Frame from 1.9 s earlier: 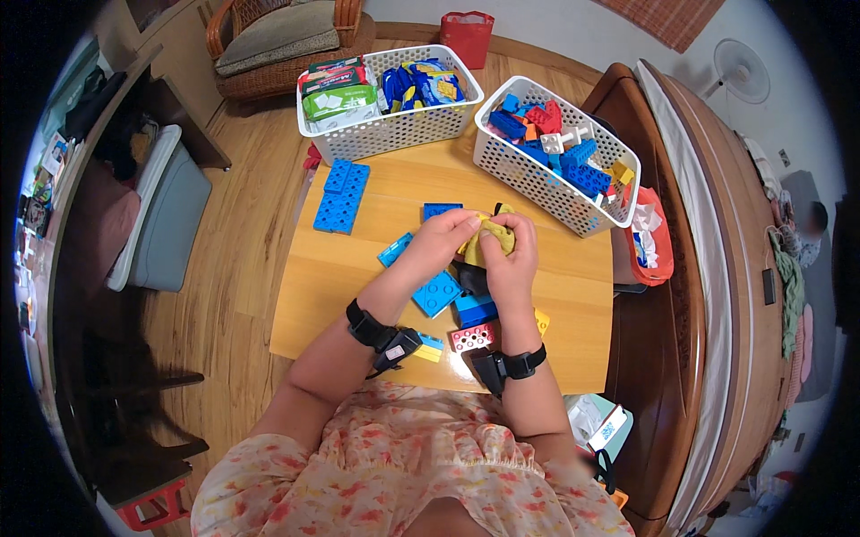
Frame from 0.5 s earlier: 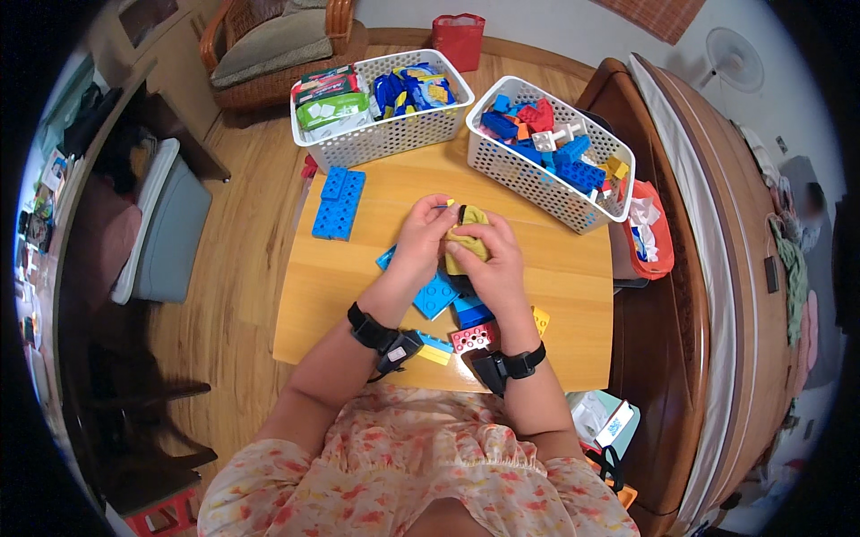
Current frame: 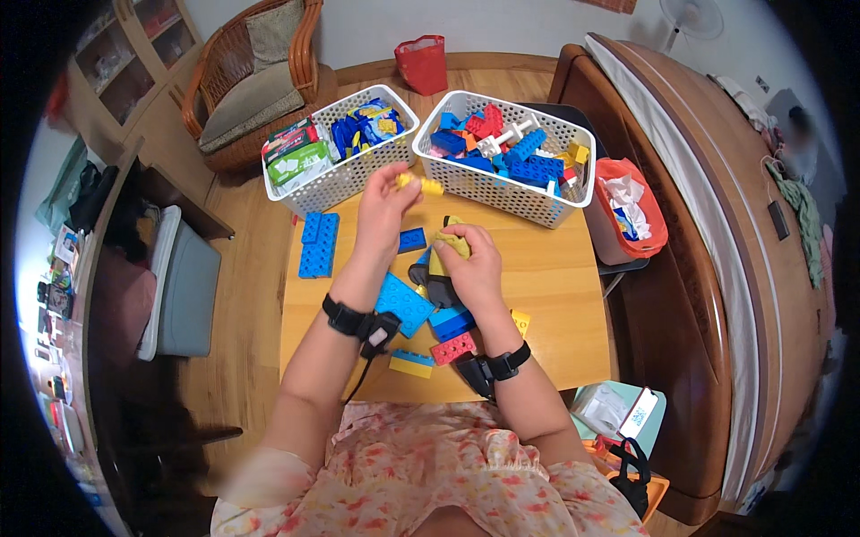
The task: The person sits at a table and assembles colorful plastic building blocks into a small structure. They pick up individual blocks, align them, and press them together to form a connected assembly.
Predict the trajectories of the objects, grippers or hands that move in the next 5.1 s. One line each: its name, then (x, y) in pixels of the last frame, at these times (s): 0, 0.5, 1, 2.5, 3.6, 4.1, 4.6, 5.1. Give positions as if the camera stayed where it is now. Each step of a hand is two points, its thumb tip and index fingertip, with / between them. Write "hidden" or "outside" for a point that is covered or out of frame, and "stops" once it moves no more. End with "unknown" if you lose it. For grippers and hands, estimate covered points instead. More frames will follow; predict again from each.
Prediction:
yellow and dark gray cloth: (447, 256) (450, 253) (444, 248) (451, 254) (424, 261) (448, 255) stops
yellow building block: (421, 184) (441, 153) stops
dark blue building block: (411, 240) (411, 240) (410, 239) (430, 245) (407, 225) (422, 228) (433, 240) (428, 238)
left hand: (414, 181)/(405, 165) (440, 222)/(440, 214) (408, 222)/(411, 218) (433, 241)/(437, 237) (377, 221)/(411, 222) (392, 221)/(417, 218) (415, 230)/(429, 221) (408, 227)/(425, 225)
right hand: (440, 244)/(448, 234) (450, 238)/(457, 223) (453, 239)/(458, 225) (446, 245)/(451, 231) (415, 271)/(418, 253) (444, 244)/(451, 230) (445, 250)/(445, 231) (447, 252)/(445, 236)

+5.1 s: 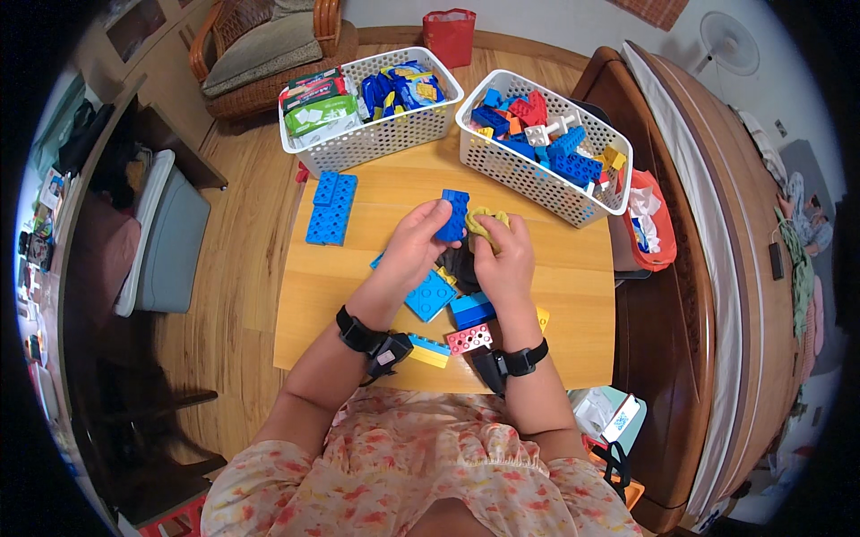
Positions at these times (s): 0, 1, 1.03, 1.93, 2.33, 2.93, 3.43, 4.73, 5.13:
yellow and dark gray cloth: (478, 234) (456, 238) (456, 238) (474, 242) (479, 244) (468, 242) (466, 241) (502, 244) (462, 241)
dark blue building block: (453, 216) (436, 206) (436, 206) (454, 242) (452, 236) (442, 224) (470, 151) (600, 179) (600, 179)
left hand: (442, 203)/(459, 204) (418, 194)/(429, 183) (419, 194)/(430, 183) (451, 208)/(469, 209) (446, 205)/(464, 210) (420, 192)/(450, 199) (473, 137)/(478, 137) (451, 238)/(444, 210) (435, 205)/(448, 204)
right hand: (479, 236)/(480, 219) (452, 250)/(450, 231) (453, 250)/(451, 231) (470, 236)/(476, 220) (474, 233)/(481, 217) (463, 236)/(469, 223) (463, 230)/(469, 217) (518, 215)/(524, 206) (451, 245)/(457, 227)

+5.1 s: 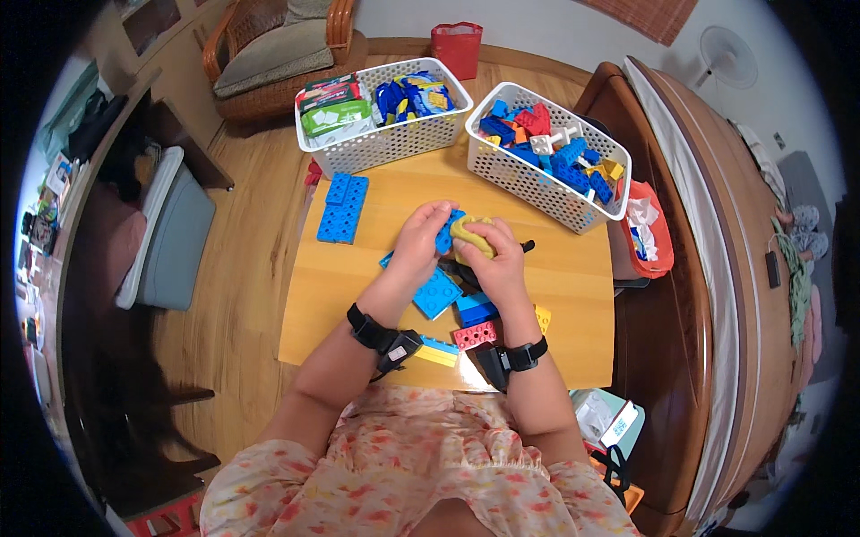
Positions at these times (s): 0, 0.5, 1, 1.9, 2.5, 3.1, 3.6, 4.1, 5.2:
yellow and dark gray cloth: (470, 242) (488, 246) (479, 249) (466, 251) (492, 242) (473, 242) (475, 243) (462, 246) (491, 242)
light blue building block: (447, 231) (459, 241) (450, 244) (442, 226) (464, 247) (452, 234) (445, 229) (439, 223) (590, 162)
left hand: (446, 207)/(457, 208) (468, 227)/(470, 217) (452, 217)/(465, 223) (429, 200)/(440, 204) (472, 242)/(471, 243) (441, 208)/(459, 231) (432, 203)/(459, 221) (424, 200)/(456, 214) (563, 157)/(552, 146)
right hand: (460, 246)/(465, 228) (482, 233)/(488, 221) (475, 236)/(476, 228) (457, 249)/(463, 235) (487, 225)/(493, 220) (462, 239)/(471, 223) (472, 239)/(477, 224) (455, 250)/(458, 233) (498, 215)/(499, 212)

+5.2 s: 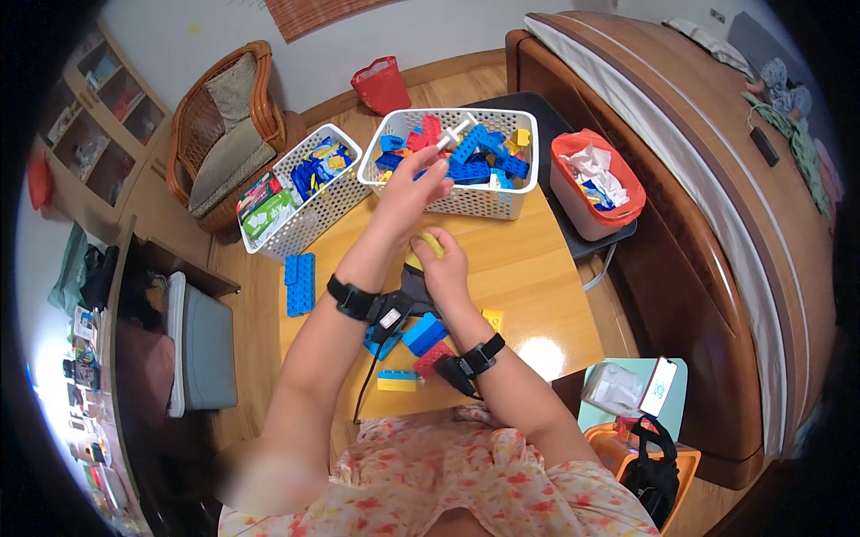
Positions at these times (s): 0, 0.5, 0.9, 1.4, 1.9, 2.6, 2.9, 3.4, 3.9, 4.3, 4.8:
yellow and dark gray cloth: (421, 264) (420, 268) (438, 261) (445, 252) (405, 267) (402, 271) (394, 271) (394, 274) (397, 275) (403, 276) (405, 275)
stacked light and dark blue blocks: (425, 333) (425, 333) (425, 333) (416, 296) (390, 274) (383, 279) (381, 272) (376, 269) (369, 271) (372, 270) (390, 277)
left hand: (439, 161)/(437, 152) (391, 295)/(394, 271) (407, 314)/(405, 289) (418, 297)/(419, 271) (375, 257)/(392, 253) (368, 255)/(390, 248) (359, 255)/(382, 246) (348, 253)/(374, 243) (344, 254)/(373, 244) (343, 253)/(376, 243) (366, 255)/(396, 251)
right hand: (415, 239)/(420, 235) (421, 233)/(425, 226) (452, 218)/(457, 210) (445, 220)/(452, 213) (394, 267)/(396, 252) (392, 268)/(396, 254) (385, 275)/(389, 260) (385, 278)/(386, 262) (390, 274)/(390, 260) (393, 272)/(394, 259) (396, 267)/(397, 252)

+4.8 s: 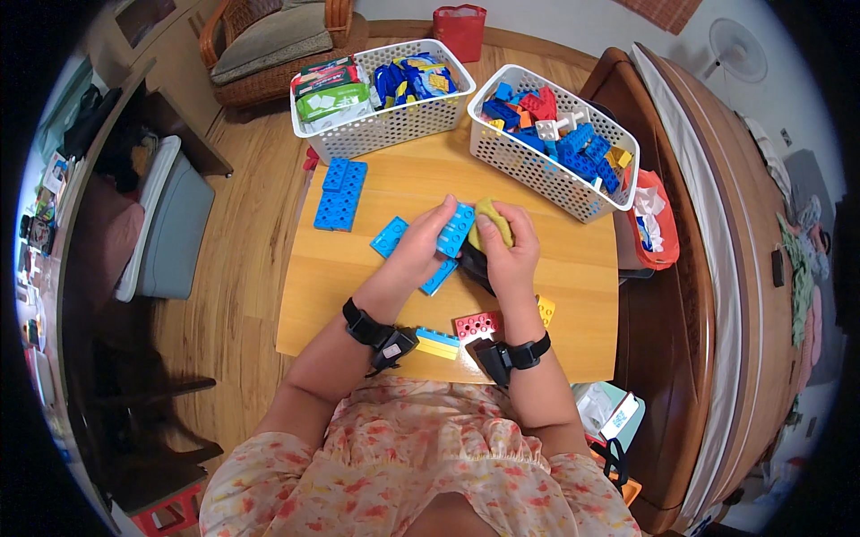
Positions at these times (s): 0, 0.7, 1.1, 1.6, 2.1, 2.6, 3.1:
yellow and dark gray cloth: (485, 236) (488, 237) (482, 237) (470, 237) (471, 240) (511, 244) (490, 224)
stacked light and dark blue blocks: (456, 230) (452, 223) (444, 230) (435, 205) (458, 208) (616, 178) (616, 178)
left hand: (444, 197)/(473, 206) (462, 221)/(466, 203) (445, 204)/(460, 212) (412, 183)/(436, 189) (437, 180)/(449, 173) (594, 158)/(575, 125) (515, 300)/(511, 299)
right hand: (478, 224)/(486, 210) (485, 220)/(493, 209) (474, 224)/(477, 212) (461, 230)/(467, 217) (459, 232)/(462, 220) (453, 220)/(457, 206) (494, 202)/(500, 193)

